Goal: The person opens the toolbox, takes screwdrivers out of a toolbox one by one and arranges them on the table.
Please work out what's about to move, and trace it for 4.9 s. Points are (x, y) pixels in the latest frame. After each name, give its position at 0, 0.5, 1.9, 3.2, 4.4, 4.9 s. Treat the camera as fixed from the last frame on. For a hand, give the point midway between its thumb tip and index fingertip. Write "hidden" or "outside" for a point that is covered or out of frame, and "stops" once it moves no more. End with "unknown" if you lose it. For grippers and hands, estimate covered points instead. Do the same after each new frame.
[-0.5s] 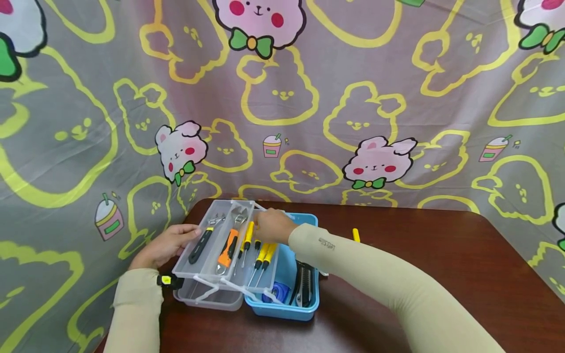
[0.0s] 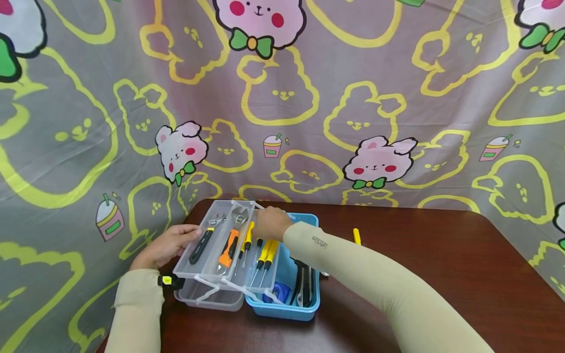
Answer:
yellow and black screwdriver: (260, 241) (261, 232) (258, 227) (281, 219) (312, 220) (326, 223)
right hand: (254, 231) (256, 215) (255, 210) (277, 202) (308, 203) (324, 206)

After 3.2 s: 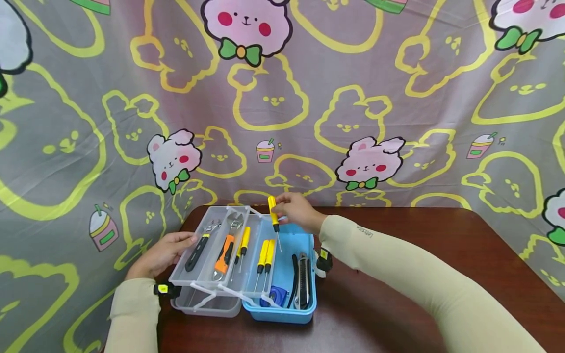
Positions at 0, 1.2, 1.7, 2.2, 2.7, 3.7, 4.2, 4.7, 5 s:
yellow and black screwdriver: (275, 222) (306, 222) (320, 224) (333, 220) (345, 222) (357, 238) (359, 244) stops
right hand: (271, 205) (302, 206) (317, 208) (330, 204) (342, 208) (354, 223) (358, 229) stops

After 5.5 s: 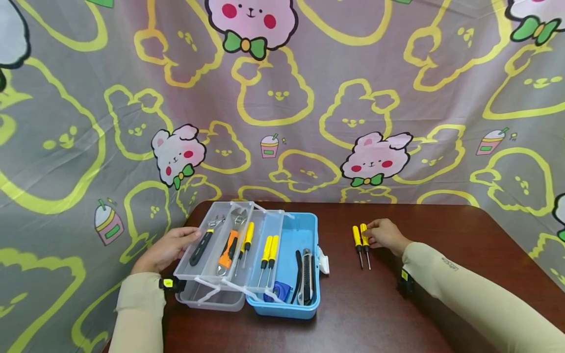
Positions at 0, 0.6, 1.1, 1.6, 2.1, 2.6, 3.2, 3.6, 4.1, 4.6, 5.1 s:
right hand: (364, 232) (363, 233) (363, 232) (363, 233) (364, 233) (358, 228) (327, 227) (302, 230) (282, 234) (269, 235) (262, 242)

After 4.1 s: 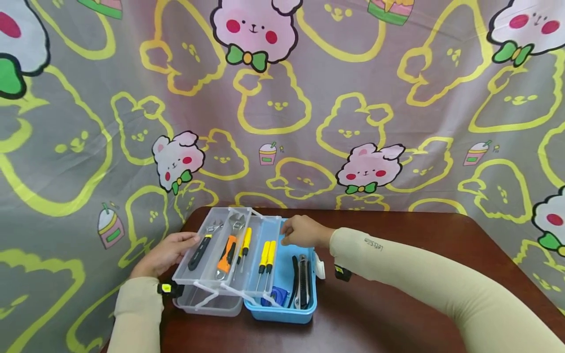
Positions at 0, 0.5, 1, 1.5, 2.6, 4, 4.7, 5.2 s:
yellow and black screwdriver: (263, 264) (263, 264) (263, 264) (262, 263) (258, 246) (268, 234) (282, 228) (292, 231)
right hand: (279, 238) (267, 239) (260, 246) (258, 247) (255, 227) (262, 211) (277, 208) (287, 211)

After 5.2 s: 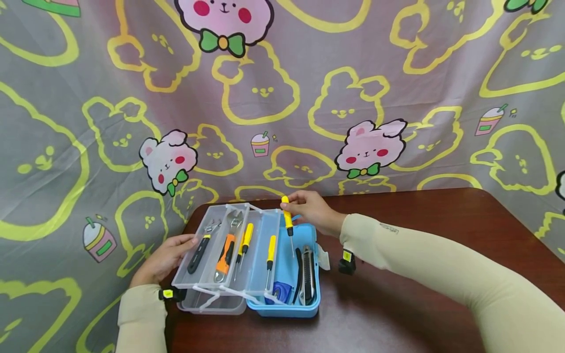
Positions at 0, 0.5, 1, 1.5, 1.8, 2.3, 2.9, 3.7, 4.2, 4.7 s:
yellow and black screwdriver: (289, 226) (302, 226) (315, 225) (332, 230) (343, 230) (358, 226) (367, 228) (370, 229) (371, 232) (372, 236)
right hand: (281, 205) (294, 207) (309, 206) (325, 210) (337, 210) (351, 204) (361, 206) (365, 209) (366, 213) (367, 218)

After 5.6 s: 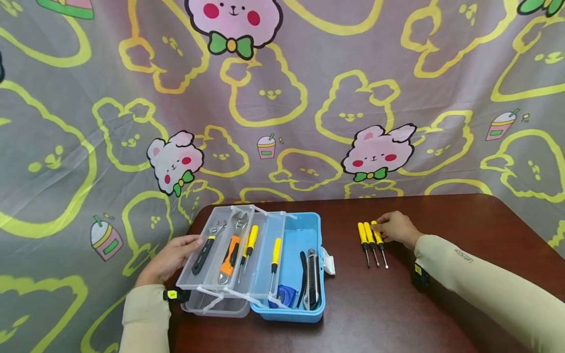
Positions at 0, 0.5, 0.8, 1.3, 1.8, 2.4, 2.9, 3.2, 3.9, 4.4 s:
right hand: (373, 226) (374, 227) (374, 227) (374, 226) (371, 218) (330, 216) (298, 230) (286, 235) (269, 226) (260, 228)

